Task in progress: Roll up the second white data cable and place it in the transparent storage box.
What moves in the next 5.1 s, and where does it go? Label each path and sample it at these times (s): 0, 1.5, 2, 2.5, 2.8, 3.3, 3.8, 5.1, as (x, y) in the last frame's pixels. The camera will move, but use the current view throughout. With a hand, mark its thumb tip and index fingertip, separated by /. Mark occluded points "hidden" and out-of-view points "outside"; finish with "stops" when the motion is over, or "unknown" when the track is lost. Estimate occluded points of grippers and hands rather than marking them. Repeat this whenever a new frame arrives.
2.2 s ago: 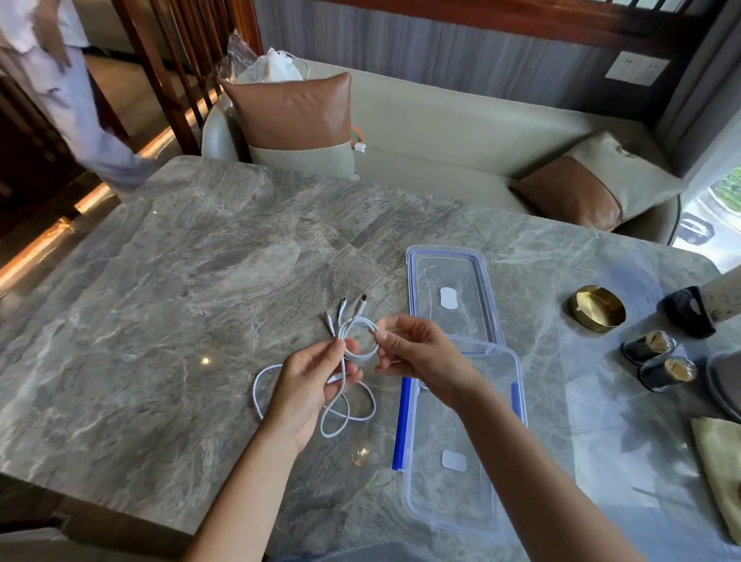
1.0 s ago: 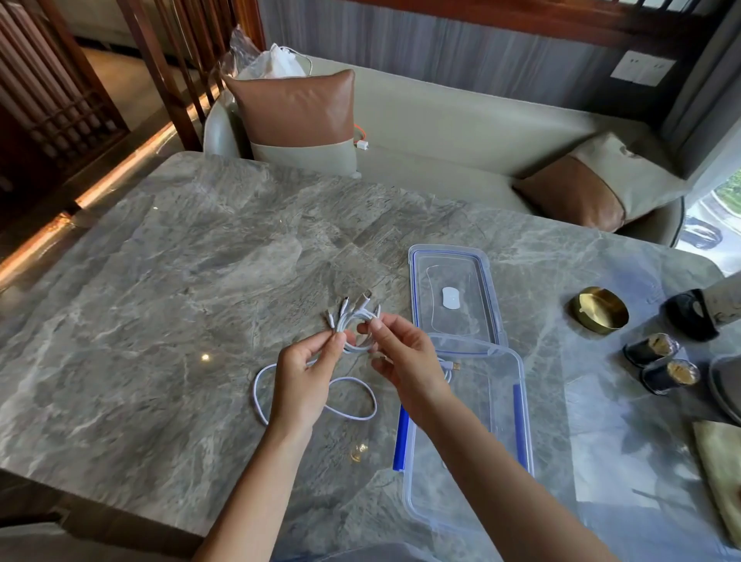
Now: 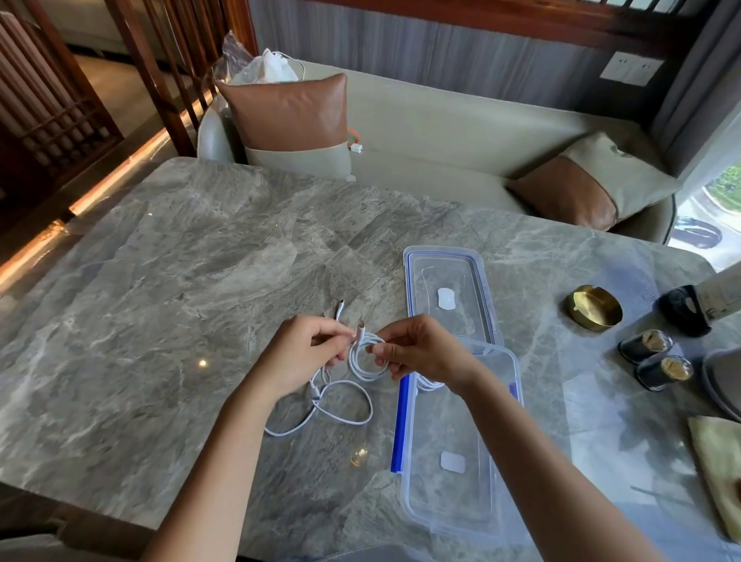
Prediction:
light grey-white data cable: (366, 356) (319, 313) (333, 329) (327, 328) (345, 351) (353, 360) (362, 361) (348, 342)
left hand: (349, 337)/(360, 339) (310, 318)/(314, 312) (322, 332)/(326, 326) (315, 333)/(321, 327) (333, 352)/(342, 345) (331, 336)/(325, 325) (322, 335)/(335, 338) (347, 345)/(348, 344)
right hand: (372, 349)/(368, 354) (362, 321)/(350, 350) (375, 310)/(357, 311) (379, 315)/(358, 310) (354, 333)/(341, 346) (363, 351)/(364, 364) (369, 350)/(355, 349) (352, 364)/(346, 330)

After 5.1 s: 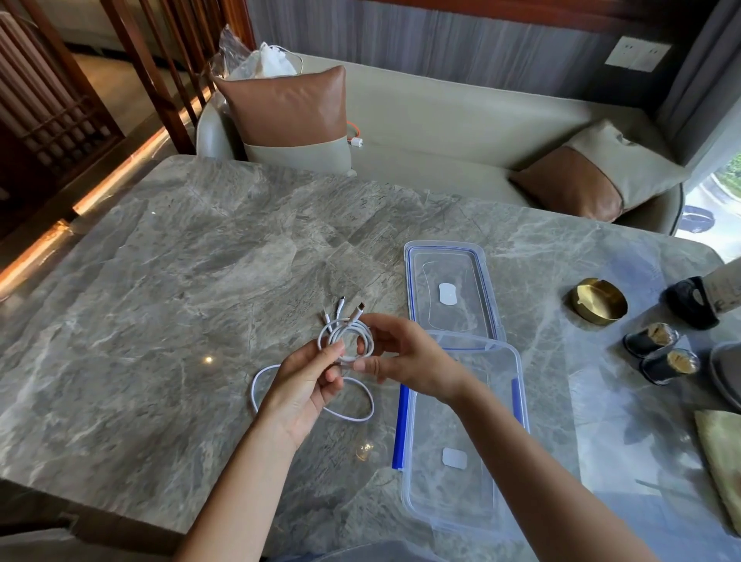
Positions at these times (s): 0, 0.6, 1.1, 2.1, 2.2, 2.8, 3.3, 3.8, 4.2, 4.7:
light grey-white data cable: (346, 341) (348, 343) (351, 340) (358, 358) (364, 358) (365, 350) (384, 366) (473, 389) (476, 377) (474, 372)
left hand: (345, 343)/(346, 343) (347, 340)/(346, 345) (347, 338)/(350, 342) (366, 355)/(367, 345) (366, 357)/(373, 343) (356, 353)/(363, 326) (382, 361)/(393, 341) (466, 389)/(463, 379) (461, 384)/(455, 375) (469, 374)/(468, 368)
right hand: (350, 363)/(344, 328) (349, 369)/(349, 312) (351, 361)/(355, 323) (371, 349)/(359, 350) (371, 350)/(366, 350) (385, 333)/(373, 339) (385, 362)/(379, 367) (479, 391)/(483, 402) (472, 381)/(477, 385) (470, 377)/(455, 383)

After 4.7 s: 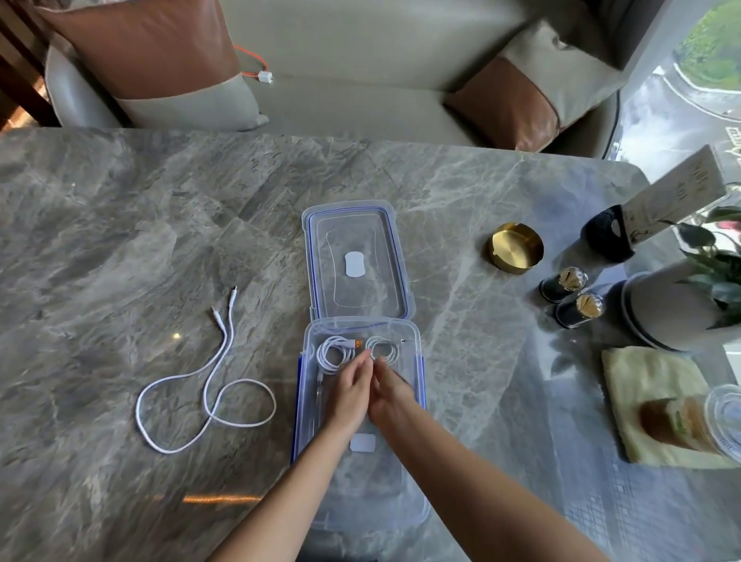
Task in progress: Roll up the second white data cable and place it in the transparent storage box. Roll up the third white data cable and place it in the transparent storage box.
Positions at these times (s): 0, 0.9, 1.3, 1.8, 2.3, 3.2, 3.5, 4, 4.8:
white data cable: (210, 390) (210, 390) (210, 390) (206, 394) (201, 396) (161, 412) (155, 419) (168, 404) (159, 385)
left hand: (368, 359)/(371, 349) (226, 394)/(227, 386) (242, 338)/(241, 329) (233, 344)/(236, 333) (212, 348)/(215, 357) (182, 368)/(188, 355) (187, 376)/(196, 368) (151, 363)/(164, 363) (142, 359)/(147, 361)
right hand: (371, 360)/(362, 365) (241, 354)/(239, 359) (238, 317)/(223, 307) (247, 328)/(246, 324) (226, 330)/(228, 338) (179, 369)/(178, 390) (192, 362)/(198, 385) (181, 377)/(167, 397) (162, 400)/(154, 456)

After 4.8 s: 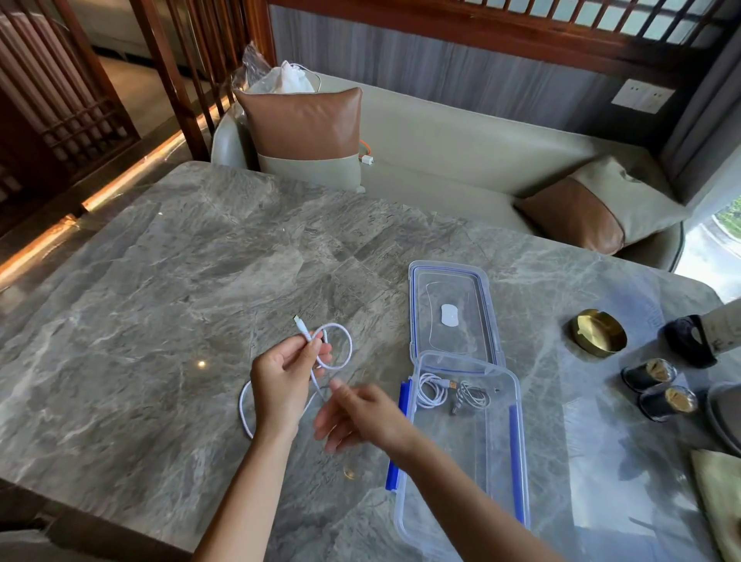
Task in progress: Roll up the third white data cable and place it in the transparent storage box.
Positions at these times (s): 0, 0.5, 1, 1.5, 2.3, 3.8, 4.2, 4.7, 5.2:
white data cable: (318, 365) (341, 364) (348, 374) (356, 377) (360, 354) (365, 360) (366, 355) (365, 347) (368, 347)
left hand: (317, 338)/(327, 340) (324, 351)/(335, 347) (338, 356)/(347, 362) (352, 357)/(346, 368) (349, 360)/(360, 359) (345, 355)/(349, 332) (349, 361)/(346, 333) (358, 357)/(366, 346) (358, 352)/(372, 349)
right hand: (329, 375)/(317, 421) (361, 350)/(347, 357) (356, 381)/(351, 385) (368, 379)/(367, 389) (370, 344)/(369, 360) (368, 357)/(369, 369) (376, 347)/(378, 361) (371, 342)/(368, 356) (373, 346)/(367, 357)

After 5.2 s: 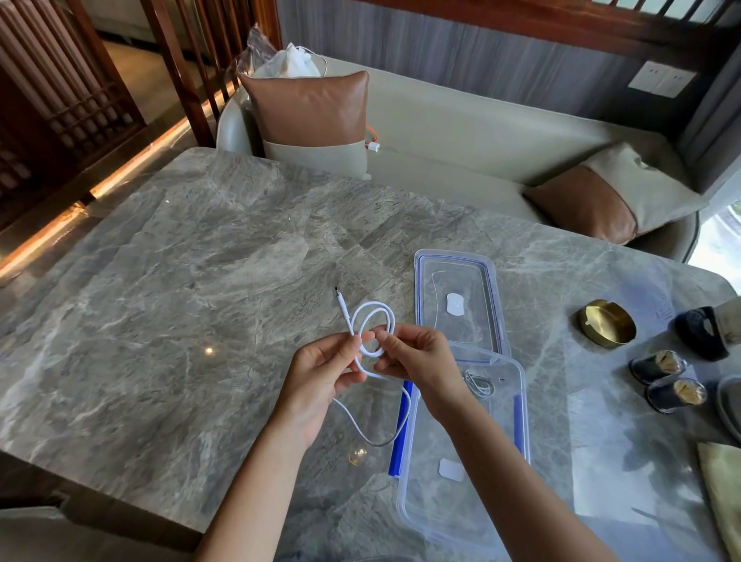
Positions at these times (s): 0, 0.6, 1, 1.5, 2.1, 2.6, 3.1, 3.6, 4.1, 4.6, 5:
white data cable: (372, 334) (342, 323) (356, 346) (357, 347) (355, 346) (363, 366) (367, 360) (367, 360) (365, 361) (370, 390) (366, 377)
left hand: (362, 339)/(376, 336) (338, 325)/(346, 329) (341, 343)/(351, 348) (340, 332)/(352, 341) (334, 323)/(351, 336) (356, 350)/(363, 344) (353, 355)/(350, 359) (354, 360)/(366, 348) (349, 345)/(363, 355) (365, 365)/(375, 379) (356, 364)/(363, 380)
right hand: (377, 334)/(371, 344) (363, 341)/(345, 382) (372, 330)/(360, 340) (370, 352)/(365, 350) (367, 342)/(350, 338) (367, 357)/(381, 379) (382, 333)/(391, 354) (379, 336)/(385, 356) (375, 341)/(373, 362) (381, 321)/(356, 302) (377, 325)/(380, 326)

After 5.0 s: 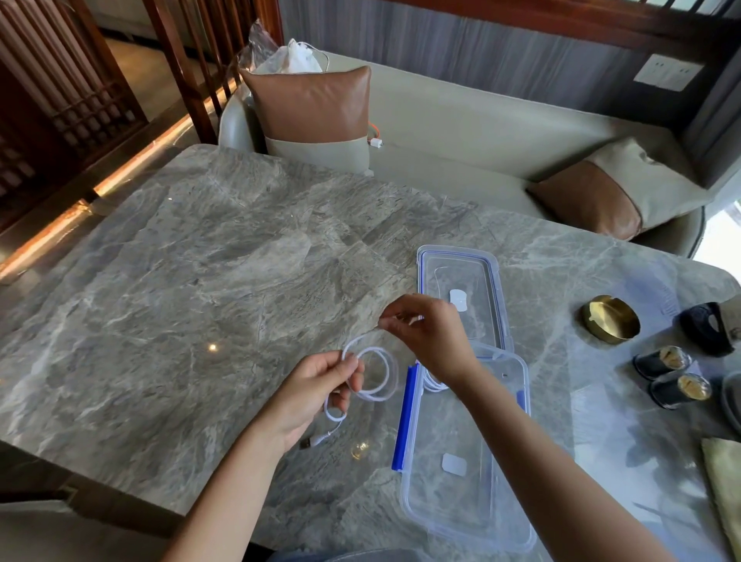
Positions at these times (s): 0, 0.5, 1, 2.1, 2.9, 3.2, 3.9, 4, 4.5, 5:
white data cable: (369, 372) (354, 350) (365, 375) (373, 363) (354, 330) (351, 314) (359, 352) (360, 354) (351, 359) (355, 369)
left hand: (359, 359)/(366, 375) (352, 342)/(361, 352) (364, 360)/(366, 378) (356, 346)/(365, 363) (342, 334)/(352, 342) (341, 324)/(355, 334) (344, 355)/(355, 367) (346, 358)/(357, 367) (333, 339)/(356, 326) (343, 345)/(357, 344)
right hand: (380, 320)/(383, 321) (365, 348)/(368, 345) (364, 369)/(367, 367) (388, 329)/(371, 338) (395, 315)/(384, 342) (358, 341)/(329, 372) (374, 347)/(363, 351) (373, 353)/(362, 352) (366, 358)/(359, 358) (367, 364)/(357, 365)

